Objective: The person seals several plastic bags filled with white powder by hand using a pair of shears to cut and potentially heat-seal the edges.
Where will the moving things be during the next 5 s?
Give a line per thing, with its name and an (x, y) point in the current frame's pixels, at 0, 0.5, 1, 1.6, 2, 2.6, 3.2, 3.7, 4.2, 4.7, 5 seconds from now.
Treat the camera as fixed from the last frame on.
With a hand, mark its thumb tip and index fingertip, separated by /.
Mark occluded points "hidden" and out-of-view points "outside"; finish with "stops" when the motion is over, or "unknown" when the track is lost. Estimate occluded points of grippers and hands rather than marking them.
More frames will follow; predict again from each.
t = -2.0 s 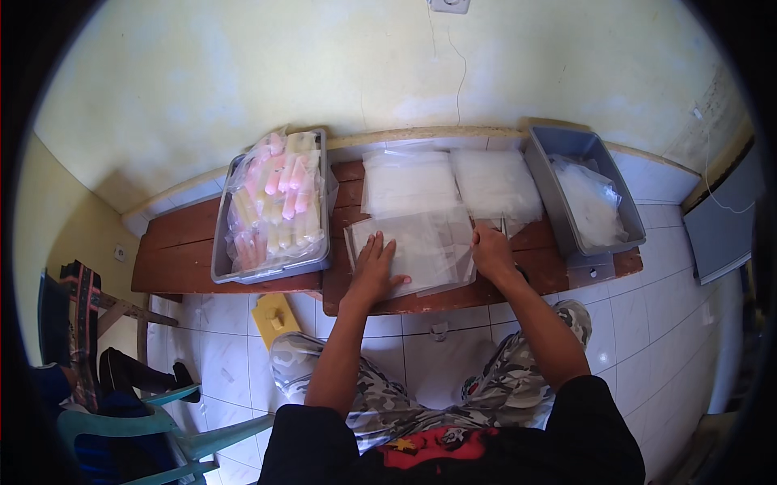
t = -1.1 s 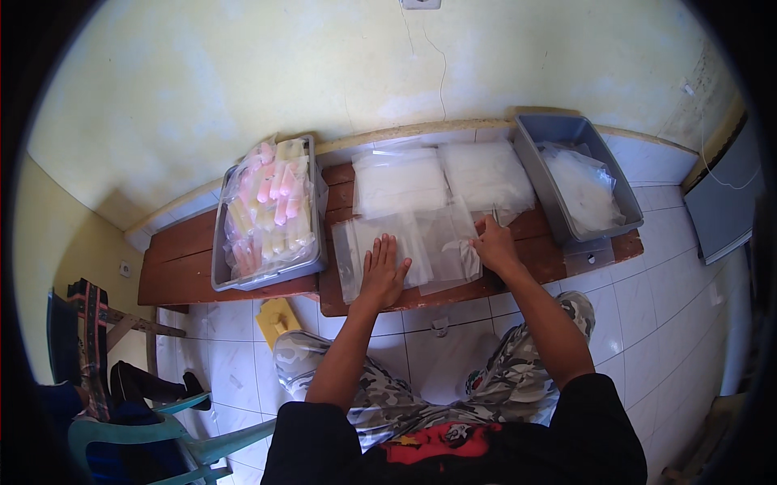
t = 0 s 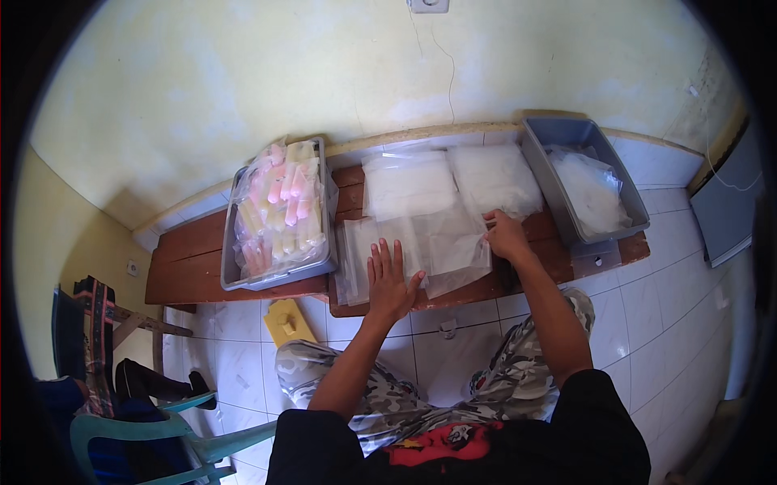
black-handled metal shears: (508, 239) (508, 239) (508, 239) (508, 239) (508, 239) hidden hidden hidden (508, 251) (507, 253) (513, 279)
left hand: (422, 272)/(395, 241) (406, 274)/(385, 242) (435, 288)/(429, 247) (432, 287)/(432, 259) (438, 290)/(433, 265) (438, 286)/(433, 264) (452, 248)/(443, 227) (455, 245)/(438, 227) (458, 245)/(439, 224) stops
right hand: (485, 237)/(489, 222) (476, 242)/(484, 218) (488, 246)/(494, 218) (472, 260)/(458, 248) (466, 257)/(464, 240) (482, 238)/(478, 217) (487, 235)/(484, 219) (486, 236)/(481, 218) (507, 262)/(514, 245) (513, 266)/(517, 255) (515, 299)/(522, 274)

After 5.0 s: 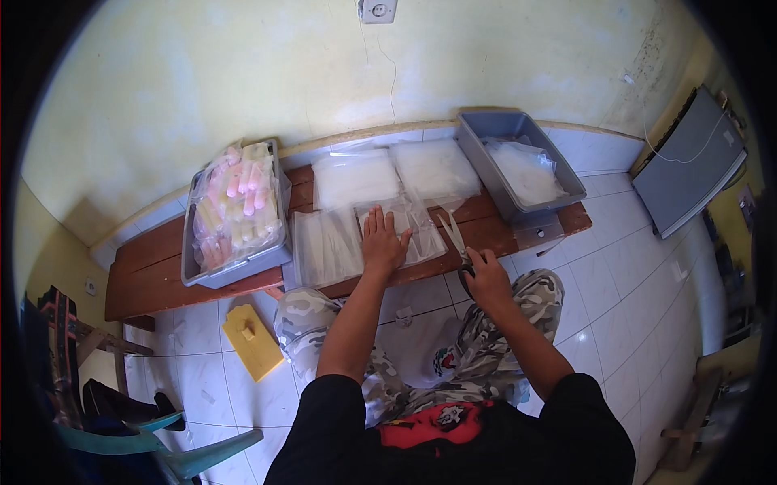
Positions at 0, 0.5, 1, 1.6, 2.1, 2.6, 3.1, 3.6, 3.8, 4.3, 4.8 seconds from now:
black-handled metal shears: (463, 251) (468, 282) (458, 267) (456, 255) (454, 248) (447, 246) (450, 242) (446, 232) (440, 212) (450, 206) (451, 214)
right hand: (467, 274)/(470, 250) (474, 312)/(472, 282) (458, 296)/(461, 268) (458, 281)/(457, 252) (455, 273)/(457, 244) (450, 275)/(448, 246) (450, 271)/(449, 242) (442, 251)/(442, 224) (442, 234)/(440, 212) (454, 224)/(452, 205) (457, 232)/(453, 220)

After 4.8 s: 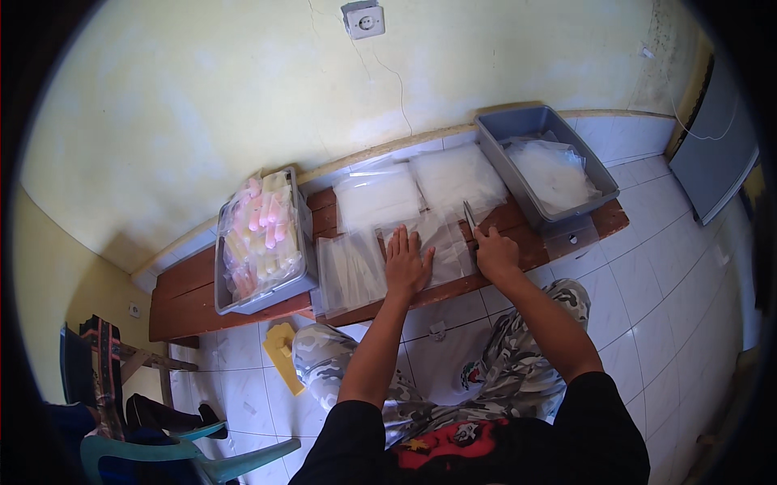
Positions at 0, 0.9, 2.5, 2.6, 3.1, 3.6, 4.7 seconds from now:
clear plastic bags, first bunch: (425, 251) (424, 259) (401, 247) (402, 247) (408, 247) (428, 236) (449, 219)
left hand: (431, 249)/(413, 232) (406, 252)/(404, 233) (349, 213)/(341, 210) (354, 211)/(345, 205) (378, 218)/(367, 208) (407, 227)/(397, 211) (440, 236)/(438, 214)
right hand: (483, 244)/(479, 231) (448, 242)/(446, 239) (404, 246)/(404, 222) (402, 247)/(403, 220) (427, 239)/(433, 229) (450, 215)/(453, 217) (459, 218)/(460, 203)

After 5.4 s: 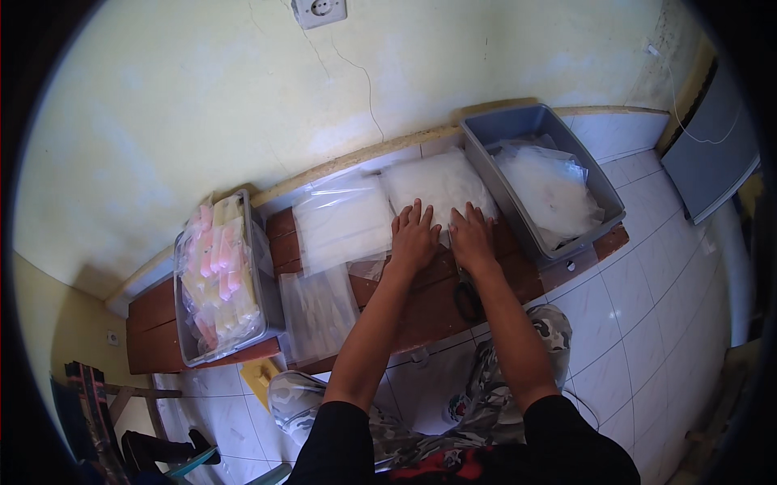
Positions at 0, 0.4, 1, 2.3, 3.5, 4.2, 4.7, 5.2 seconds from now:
clear plastic bags, second bunch: (319, 313) (319, 313) (328, 313) (386, 296) (377, 297) stops
left hand: (436, 226)/(429, 207) (363, 266)/(361, 249) (342, 318)/(342, 295) (344, 312)/(330, 291) (391, 327)/(361, 285) (375, 325)/(351, 282) unknown
right hand: (452, 229)/(455, 210) (384, 264)/(388, 251) (367, 295)/(379, 293) (433, 269)/(451, 265) (418, 273)/(426, 246) (425, 292)/(406, 280) (405, 299)/(397, 277) (423, 304)/(411, 287)

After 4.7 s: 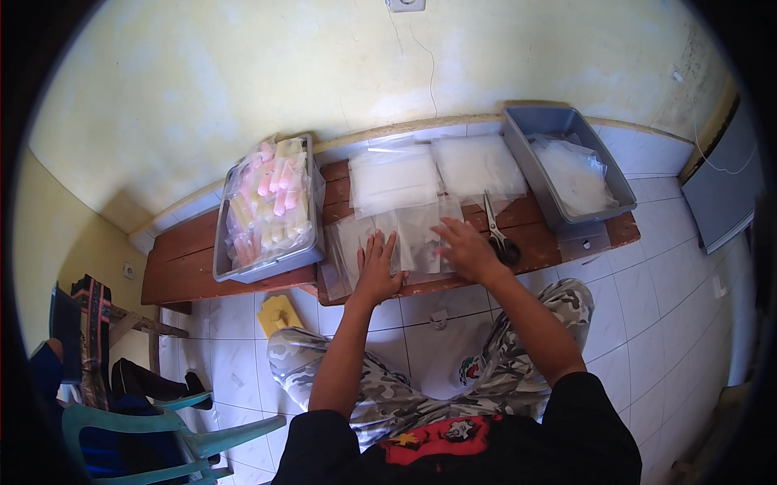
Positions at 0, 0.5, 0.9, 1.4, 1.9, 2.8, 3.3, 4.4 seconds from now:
clear plastic bags, second bunch: (421, 239) (417, 242) (426, 241) (425, 240) (430, 240) (434, 240) (434, 240) (440, 242)
right hand: (439, 250)/(435, 230) (453, 260)/(445, 243) (467, 253)/(454, 236) (460, 254)/(454, 233) (442, 260)/(443, 230) (444, 262)/(444, 233) (447, 260)/(448, 232) (495, 252)/(502, 234)

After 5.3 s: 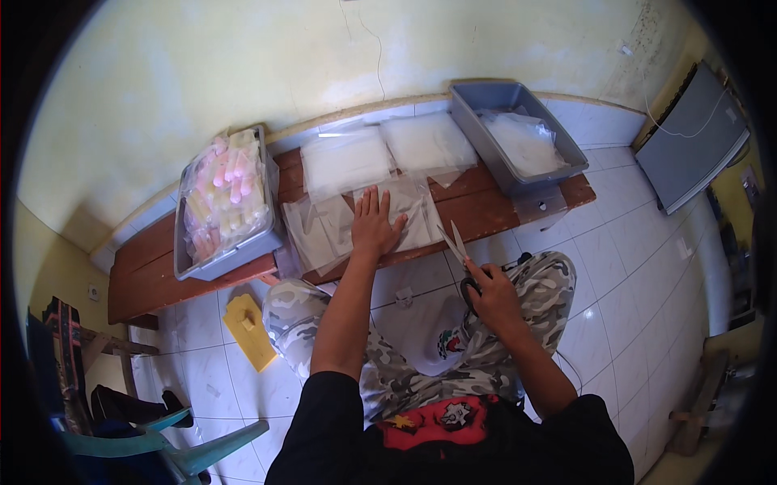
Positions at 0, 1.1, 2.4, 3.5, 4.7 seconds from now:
black-handled metal shears: (465, 262) (456, 255) (446, 239) (441, 178) (449, 193)
right hand: (469, 290)/(469, 260) (453, 282)/(459, 253) (446, 263)/(451, 236) (439, 197)/(442, 176) (446, 207)/(443, 193)

